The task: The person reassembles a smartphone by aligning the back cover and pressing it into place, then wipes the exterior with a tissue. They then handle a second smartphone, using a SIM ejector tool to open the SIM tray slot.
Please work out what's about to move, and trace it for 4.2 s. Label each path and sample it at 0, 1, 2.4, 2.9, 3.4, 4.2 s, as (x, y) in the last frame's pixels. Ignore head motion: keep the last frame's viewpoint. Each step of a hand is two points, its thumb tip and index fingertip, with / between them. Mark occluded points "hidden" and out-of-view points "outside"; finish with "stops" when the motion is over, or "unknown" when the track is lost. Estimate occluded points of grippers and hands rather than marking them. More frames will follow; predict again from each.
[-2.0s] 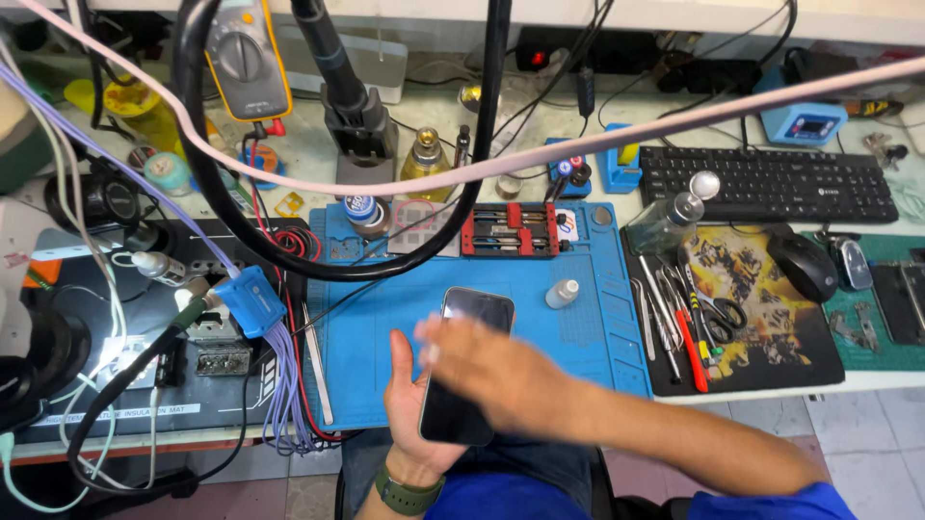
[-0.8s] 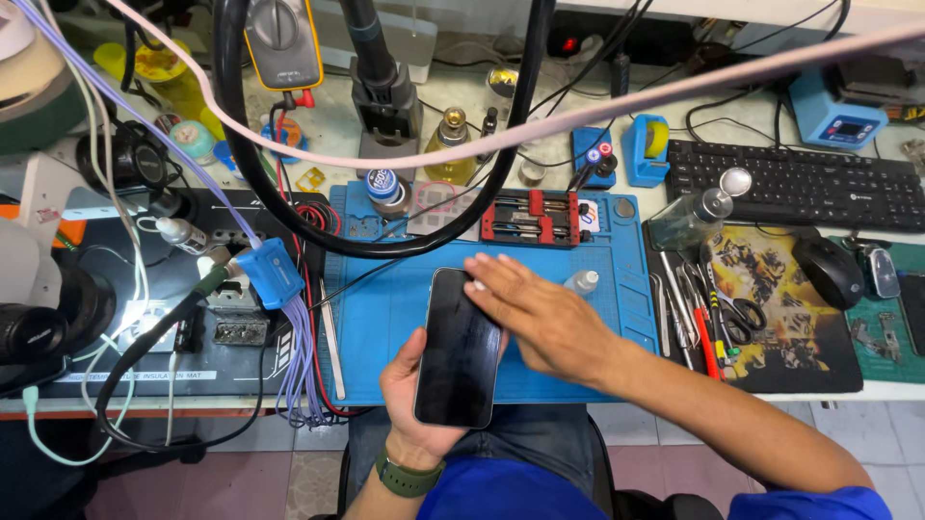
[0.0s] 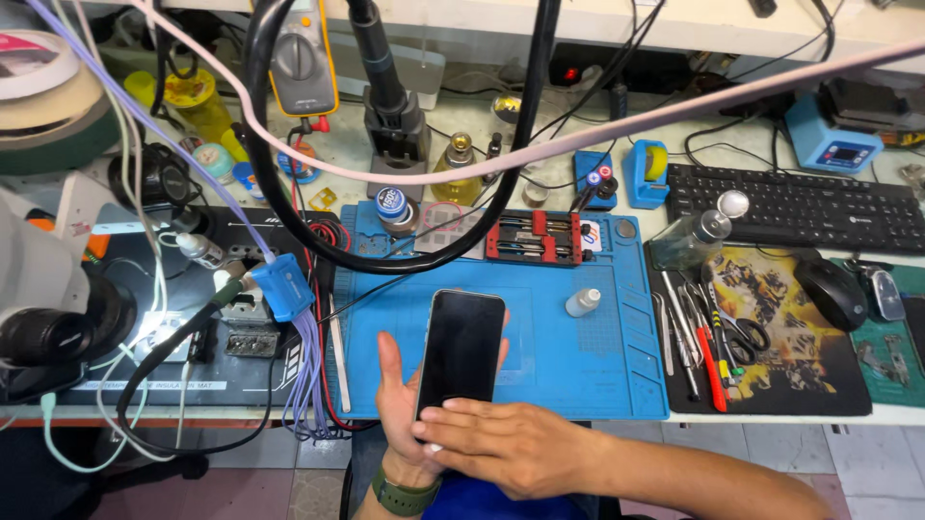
mint green iPhone: (461, 361) (481, 382) (437, 342) (495, 361) (482, 352) (480, 363)
crumpled white tissue: (432, 446) (463, 302) (486, 378) (472, 327) (519, 414) (441, 392)
left hand: (385, 342)/(469, 325) (414, 331)/(503, 315) (381, 321)/(455, 292) (459, 338)/(509, 313) (466, 339)/(490, 307) (404, 334)/(485, 304)
right hand: (489, 436)/(447, 420) (496, 362)/(471, 329) (512, 417)/(486, 399) (500, 357)/(474, 330) (542, 436)/(522, 411) (491, 422)/(438, 389)

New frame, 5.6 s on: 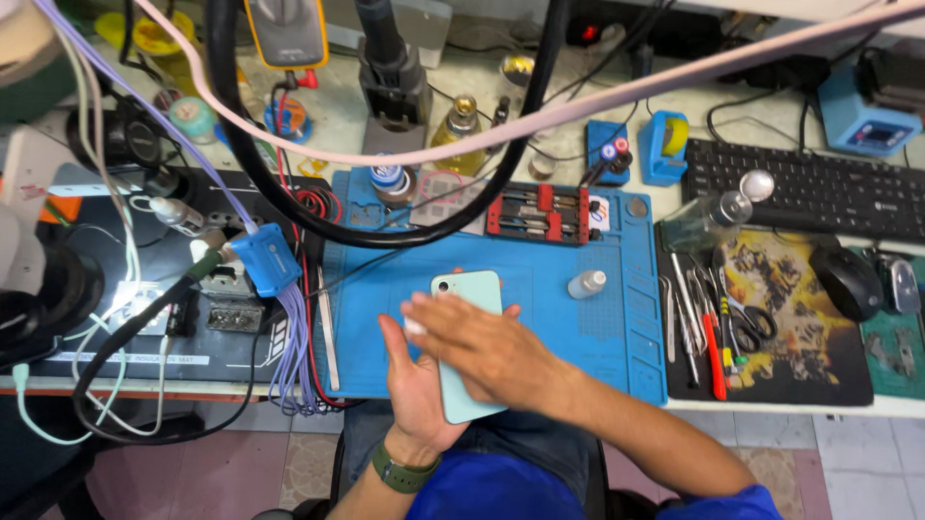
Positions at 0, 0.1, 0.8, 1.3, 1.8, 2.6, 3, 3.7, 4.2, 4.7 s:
mint green iPhone: (468, 347) (476, 360) (455, 359) (438, 331) (462, 340) (463, 342) (477, 360) (445, 332) (554, 363) (570, 374)
crumpled white tissue: (415, 326) (420, 295) (465, 337) (434, 401) (421, 347) (463, 301) (446, 299) (488, 365) (485, 391) (714, 407)
left hand: (381, 322)/(469, 285) (400, 327)/(479, 297) (428, 344)/(443, 292) (376, 331)/(417, 273) (372, 327)/(458, 280) (420, 319)/(461, 290) (394, 312)/(477, 287) (420, 312)/(454, 285) (517, 320)/(587, 312) (561, 342)/(576, 342)
right hand: (459, 371)/(411, 338) (470, 339)/(432, 308) (493, 368)/(459, 336) (466, 414)/(432, 388) (462, 372)/(429, 348) (490, 346)/(460, 325) (475, 359)/(435, 331) (520, 402)/(486, 390) (546, 429)/(527, 401) (704, 393)/(699, 389)

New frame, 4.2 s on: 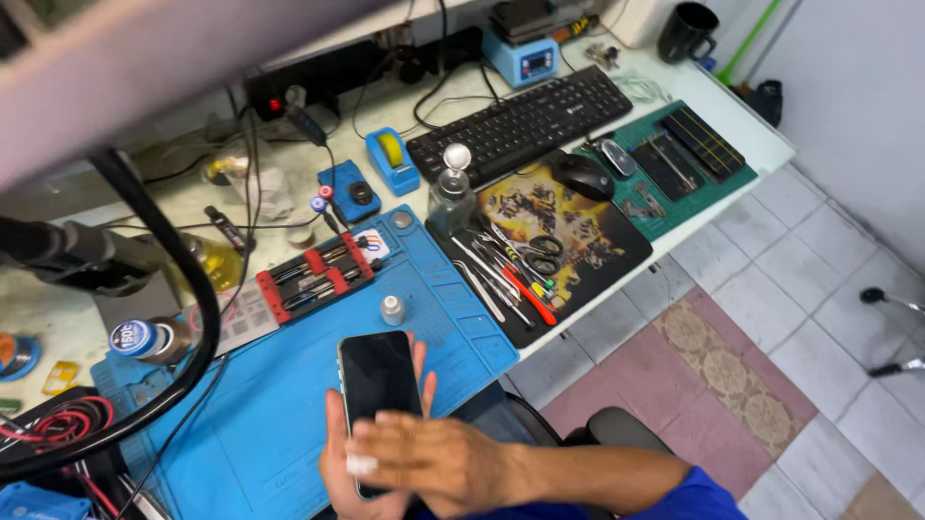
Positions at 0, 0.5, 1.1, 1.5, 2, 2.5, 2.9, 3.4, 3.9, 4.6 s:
mint green iPhone: (382, 404) (406, 400) (484, 338) (666, 273) (660, 278) (717, 343) (765, 289) (675, 254) (664, 265) (674, 282)
crumpled white tissue: (361, 464) (561, 328) (411, 283) stops
drawer with orange front: hidden hidden hidden hidden (653, 257) (678, 301) (685, 313) stops
left hand: (325, 391)/(382, 341) (384, 378)/(406, 365) (420, 382)/(433, 362) (353, 390)/(366, 383) (343, 398)/(354, 391) (351, 392)/(356, 389) (351, 391)/(356, 389) (347, 396)/(353, 393) (352, 394)/(358, 391) (354, 388)/(360, 385)
right hand: (421, 461)/(382, 453) (537, 327)/(535, 326) (508, 338)/(510, 315) (669, 252)/(652, 253) (662, 260)/(651, 266) (716, 319)/(697, 322) (729, 290)/(779, 287) (649, 277)/(681, 257) (647, 280)/(666, 276) (670, 268)/(680, 265)

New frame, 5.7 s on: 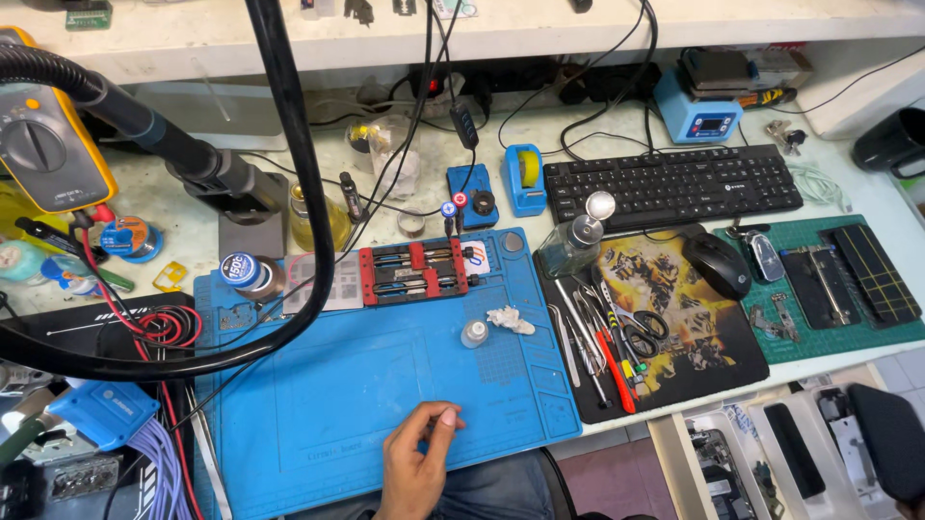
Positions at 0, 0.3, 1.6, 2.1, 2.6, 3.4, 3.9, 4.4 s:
drawer with orange front: (781, 455) (781, 455) (781, 422) hidden hidden hidden hidden hidden
blue gradient smartphone: (889, 438) outside (405, 476) (390, 465) (352, 437) (384, 398) (401, 452) (346, 469)
black phone case: (889, 438) outside (409, 482) (393, 470) (352, 439) (383, 399) (427, 379) (716, 305)
left hand: (451, 415)/(457, 412) (576, 465)/(562, 401) (442, 469)/(367, 394) (426, 450)/(328, 392) (383, 419)/(282, 368) (412, 476)/(407, 408) (421, 508)/(395, 417) (328, 463)/(371, 432)
right hand: (902, 424)/(902, 426) outside (760, 435)/(779, 430) outside/(399, 496) outside/(380, 513) (426, 480)/(419, 423) (494, 437)/(484, 391) (756, 349)/(742, 373)

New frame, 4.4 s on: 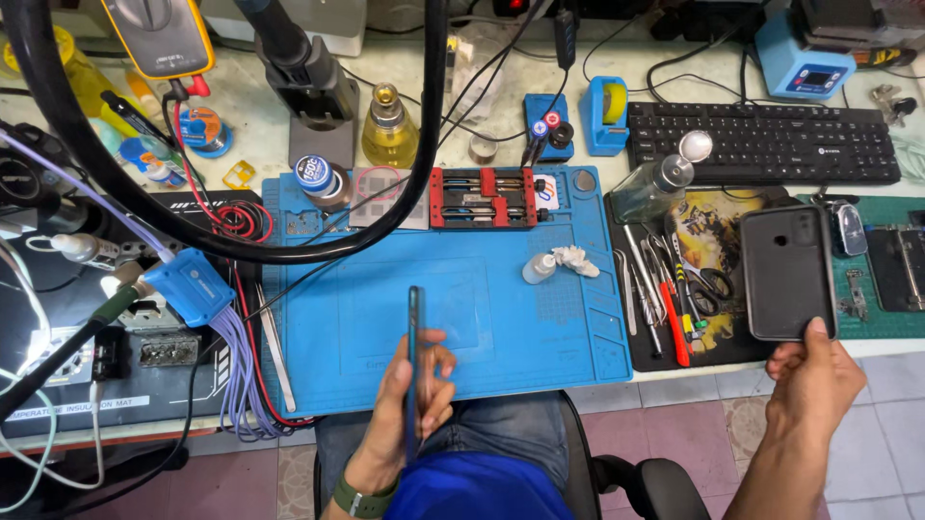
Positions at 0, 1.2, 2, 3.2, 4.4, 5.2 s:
blue gradient smartphone: (413, 373) (420, 335) (427, 336) (438, 333) (437, 349) (439, 350)
black phone case: (789, 273) (758, 284) stops
small clear dropper bottle: (539, 269) (536, 271) (544, 240) stops
left hand: (396, 365)/(440, 342) (375, 311)/(443, 302) (382, 316)/(445, 304) (395, 300)/(455, 292) (452, 356)/(423, 276) (452, 349)/(421, 275)
right hand: (825, 322)/(803, 344) (552, 286)/(566, 239) (562, 257)/(586, 232) (509, 302)/(506, 291) (502, 307)/(500, 295) (523, 305)/(518, 289)

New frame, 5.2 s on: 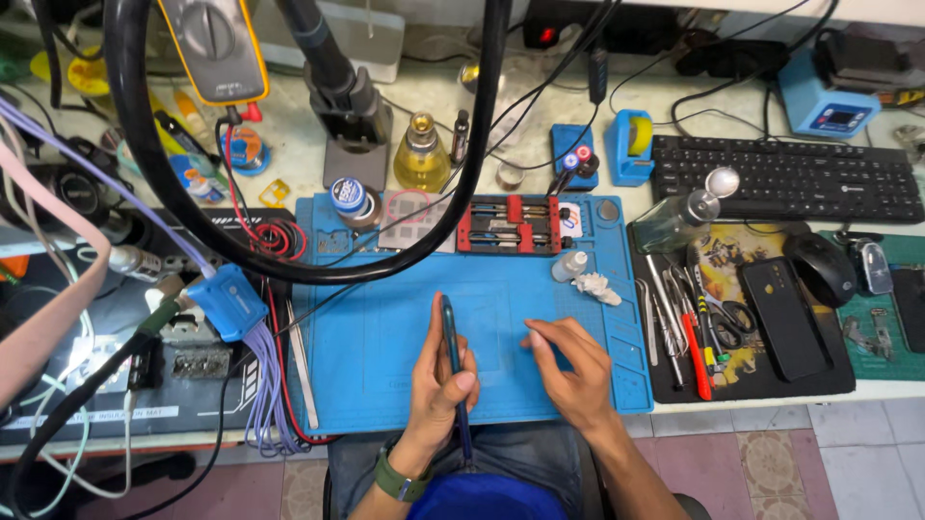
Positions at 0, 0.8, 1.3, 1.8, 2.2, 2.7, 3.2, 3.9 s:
metal SIM ejector pin: hidden hidden (628, 264) (546, 352) (485, 304) (479, 308) (495, 296) (518, 282)
left hand: (470, 372)/(437, 297) (459, 368)/(433, 297) (472, 368)/(442, 295) (479, 371)/(440, 297) (485, 374)/(438, 298) (486, 375)/(436, 298) (430, 347)/(441, 296) (413, 343)/(449, 308)
right hand: (540, 330)/(535, 314) outside (623, 272)/(630, 267) (530, 353)/(524, 341) (481, 331)/(475, 331) (476, 336)/(472, 339) (490, 326)/(484, 321) (525, 305)/(529, 290)

